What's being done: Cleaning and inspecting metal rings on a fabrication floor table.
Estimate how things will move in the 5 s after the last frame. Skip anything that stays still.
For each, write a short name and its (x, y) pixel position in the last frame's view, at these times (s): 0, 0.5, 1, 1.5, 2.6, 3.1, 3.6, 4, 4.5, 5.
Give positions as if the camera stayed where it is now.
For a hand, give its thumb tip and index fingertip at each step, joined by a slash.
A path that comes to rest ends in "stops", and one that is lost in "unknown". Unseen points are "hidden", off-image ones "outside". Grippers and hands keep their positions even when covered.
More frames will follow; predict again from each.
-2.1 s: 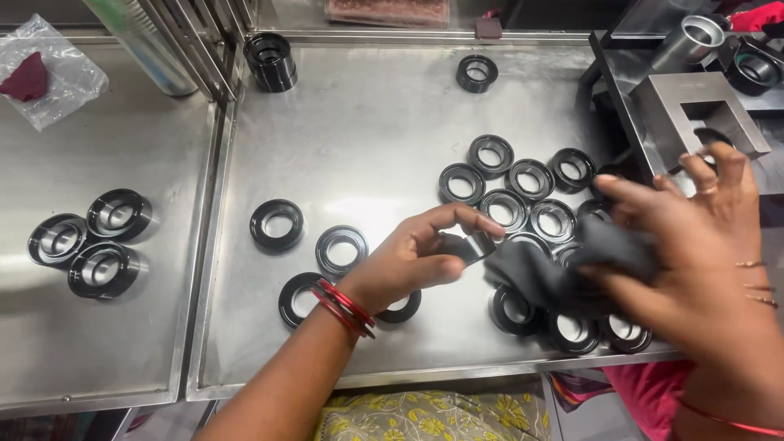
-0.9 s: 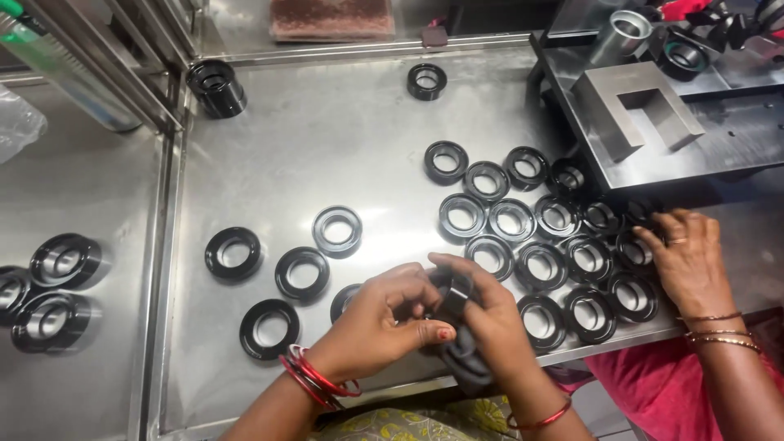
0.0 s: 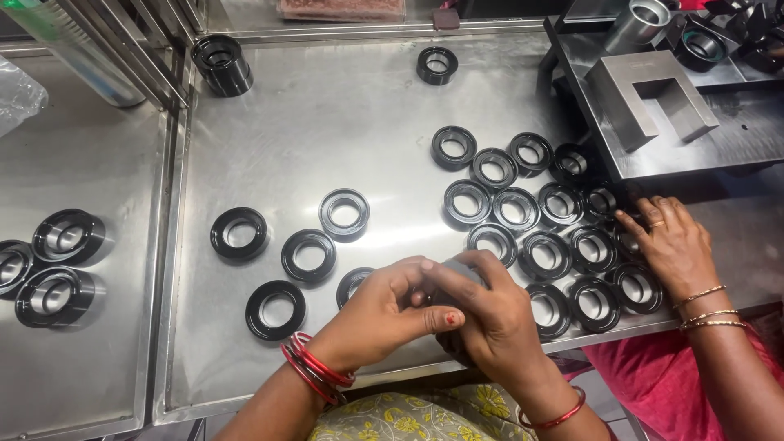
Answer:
dark grey cloth: (456, 306) (449, 326) (469, 361) (462, 360) (450, 345) (481, 283) (476, 286) (477, 298) (471, 288) (454, 295)
black metal ring: (443, 294) (439, 302) (449, 288) (447, 289) (443, 286) (307, 125) (272, 66) stops
black metal ring: (467, 203) (467, 203) (467, 203) (467, 203) (467, 203) (467, 203) (467, 203) (459, 203) (451, 292) (443, 314)
left hand: (456, 322)/(444, 306) (457, 327)/(441, 308) (454, 342)/(423, 318) (452, 341)/(421, 319) (437, 310)/(424, 303) (319, 150)/(308, 140) (377, 146)/(392, 116) (429, 229)/(451, 210) (460, 315)/(449, 301) (455, 339)/(434, 319)
right hand: (651, 234)/(616, 209) (631, 229)/(600, 204) (631, 225)/(601, 201) (611, 233)/(583, 209) (459, 298)/(431, 251) (497, 273)/(501, 229) (487, 284)/(509, 251) (483, 299)/(490, 264) (467, 292)/(460, 261) (454, 305)/(429, 275)

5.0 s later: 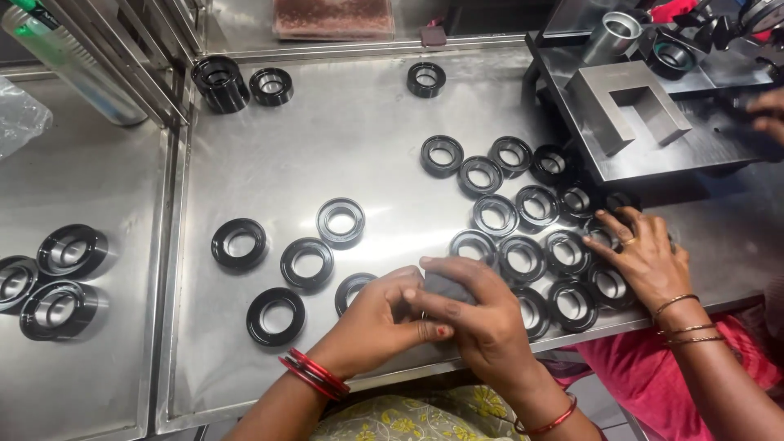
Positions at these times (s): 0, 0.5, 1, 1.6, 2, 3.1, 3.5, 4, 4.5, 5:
dark grey cloth: (447, 294) (447, 304) (456, 371) (439, 330) (442, 380) (421, 386) (386, 291) (411, 265) (415, 252) (426, 253)
black metal ring: (341, 222) (341, 222) (341, 222) (341, 222) (341, 222) (341, 222) (341, 222) (341, 222) (343, 229) (374, 228)
black metal ring: (435, 306) (436, 302) (448, 298) (433, 304) (444, 289) (419, 302) (349, 274) (212, 312) (209, 309) (206, 308)
black metal ring: (306, 263) (306, 263) (306, 263) (306, 263) (306, 263) (306, 263) (306, 263) (306, 263) (303, 273) (323, 250)
left hand: (449, 336)/(429, 319) (453, 331)/(445, 308) (455, 347)/(434, 324) (450, 334)/(421, 316) (446, 344)/(420, 323) (425, 335)/(421, 278) (360, 266)/(367, 258) (207, 328)/(258, 294) (266, 326)/(225, 322) (275, 321)/(253, 249)
right hand: (447, 305)/(422, 276) (458, 306)/(429, 265) (451, 299)/(431, 262) (447, 302)/(428, 262) (450, 298)/(427, 273) (422, 308)/(410, 293) (379, 276)/(371, 225) (429, 267)/(399, 234) (371, 275)/(321, 266) (380, 268)/(340, 247)

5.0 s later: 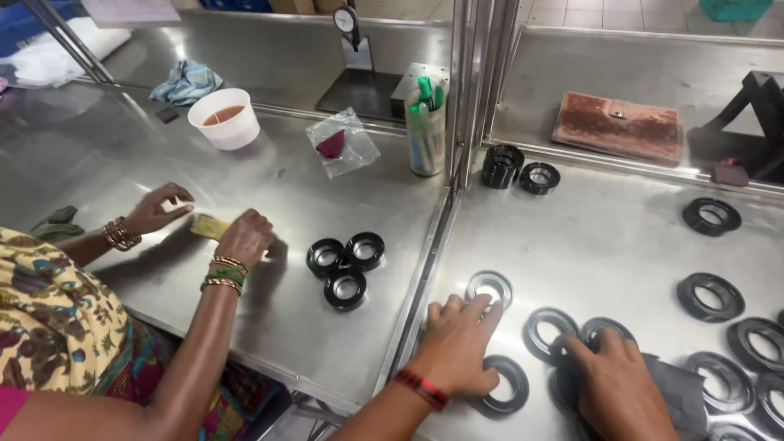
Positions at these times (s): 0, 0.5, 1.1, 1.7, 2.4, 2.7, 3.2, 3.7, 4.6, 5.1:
dark grey cloth: (671, 394) (694, 409) (689, 402) (673, 396) (471, 336) (554, 386) outside outside outside outside
black metal ring: (606, 337) (618, 355) (615, 359) (600, 349) (378, 286) (391, 285) stops
black metal ring: (458, 335) (457, 333) (463, 299) (349, 301) (326, 239) (335, 242) (351, 246) stops
black metal ring: (489, 292) (508, 340) (512, 324) (388, 289) (340, 270) (391, 242) (369, 274) stops
black metal ring: (550, 333) (560, 361) (558, 364) (543, 358) (346, 315) (352, 314) (363, 312) stops
black metal ring: (502, 385) (491, 391) (479, 360) (382, 334) hidden hidden hidden (320, 276) stops
black metal ring: (573, 390) (597, 414) (592, 417) (582, 410) (451, 353) (394, 329) stops
black metal ring: (717, 383) (717, 383) (717, 383) (717, 383) (717, 383) (717, 383) (592, 347) outside outside outside
left hand: (491, 375)/(496, 303) (469, 363)/(504, 331) (483, 341)/(496, 330) (377, 322)/(385, 297) (331, 276)/(330, 241) (398, 273)/(398, 241) (586, 375)/(586, 365) outside outside outside
right hand: (602, 381)/(560, 338) (629, 410)/(578, 363) (617, 417)/(566, 367) (615, 399)/(561, 363) (366, 333)/(355, 325) (586, 393)/(558, 344) outside outside/(686, 434) outside outside

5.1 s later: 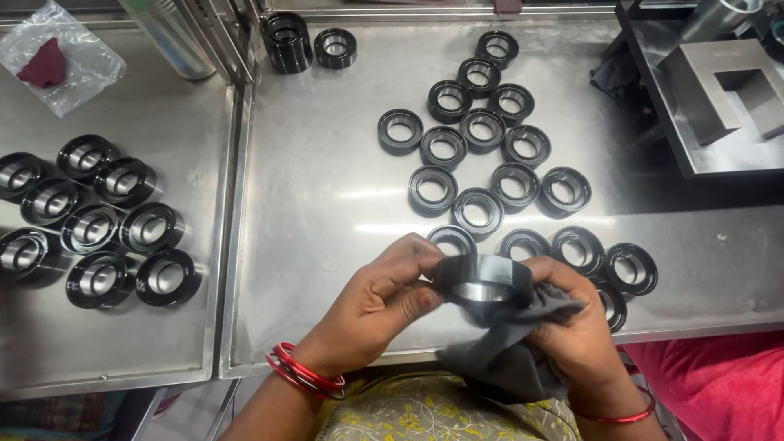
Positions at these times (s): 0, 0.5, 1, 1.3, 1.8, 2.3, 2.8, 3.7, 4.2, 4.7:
dark grey cloth: (514, 349) (498, 331) (452, 323) (581, 209) (476, 257) (498, 265) (461, 283) (462, 287) (460, 295) (493, 319)
black metal ring: (481, 279) (444, 282) (446, 255) (423, 266) (344, 226) (273, 177) stops
black metal ring: (399, 130) (399, 130) (399, 130) (399, 130) (399, 130) (402, 144) (454, 247) (456, 274) (443, 279) (464, 252)
left hand: (443, 304)/(464, 280) (430, 260)/(458, 224) (485, 275)/(451, 236) (408, 225)/(447, 224) (375, 241)/(374, 205) (400, 190)/(393, 172) (453, 320)/(436, 298) (466, 326)/(461, 294) (461, 324)/(446, 303) (444, 304)/(449, 292)
right hand: (519, 321)/(507, 288) (512, 293)/(483, 264) (431, 273)/(451, 187) (576, 194)/(638, 143) (496, 271)/(483, 213) (531, 273)/(519, 236) (452, 289)/(429, 245) (455, 290)/(432, 253) (459, 296)/(434, 247) (495, 309)/(477, 280)

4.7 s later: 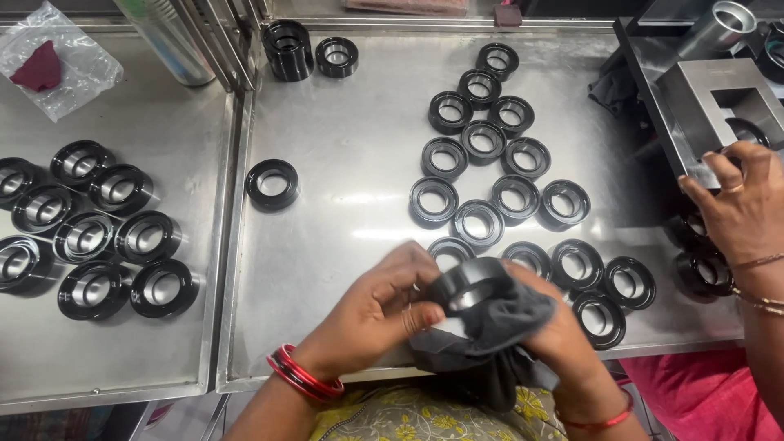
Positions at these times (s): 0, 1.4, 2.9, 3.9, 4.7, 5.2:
dark grey cloth: (490, 337) (429, 378) (429, 328) hidden (515, 306) (505, 242)
black metal ring: (472, 285) (495, 304) (498, 262) (378, 288) (395, 269) (397, 252)
left hand: (443, 324)/(447, 311) (503, 335)/(495, 269) (508, 295)/(489, 228) (397, 260)/(413, 245) (409, 274)/(383, 263) (433, 295)/(399, 276)
right hand: (492, 327)/(475, 297) (448, 302)/(437, 261) (447, 275)/(437, 232) unknown

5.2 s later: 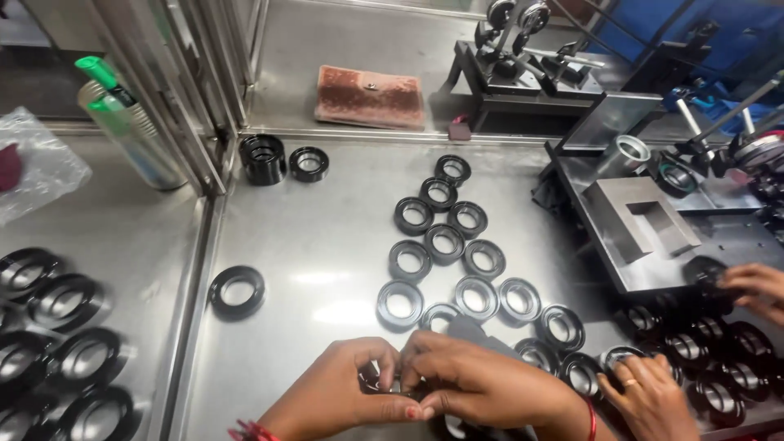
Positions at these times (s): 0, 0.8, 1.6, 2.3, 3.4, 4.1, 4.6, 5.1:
dark grey cloth: (478, 341) (478, 341) (489, 395) outside (482, 420) outside (422, 352) (550, 380)
black metal ring: (386, 380) (445, 155) (466, 163) stops
black metal ring: (399, 304) (399, 304) (375, 305) (433, 391) (444, 362) (436, 417) (405, 329) (413, 362)
left hand: (416, 410)/(381, 388) (343, 314)/(340, 307) (381, 338)/(378, 329) outside/(417, 433) (415, 398)/(432, 337) outside/(458, 399) (422, 325)/(410, 318) (406, 387)/(411, 361)
right hand: (422, 408)/(413, 390) (455, 177)/(447, 158) (592, 333)/(575, 318) (560, 306)/(528, 307) (640, 281)/(633, 274) (630, 243)/(648, 242) (431, 336)/(471, 256) (561, 370)/(572, 273)

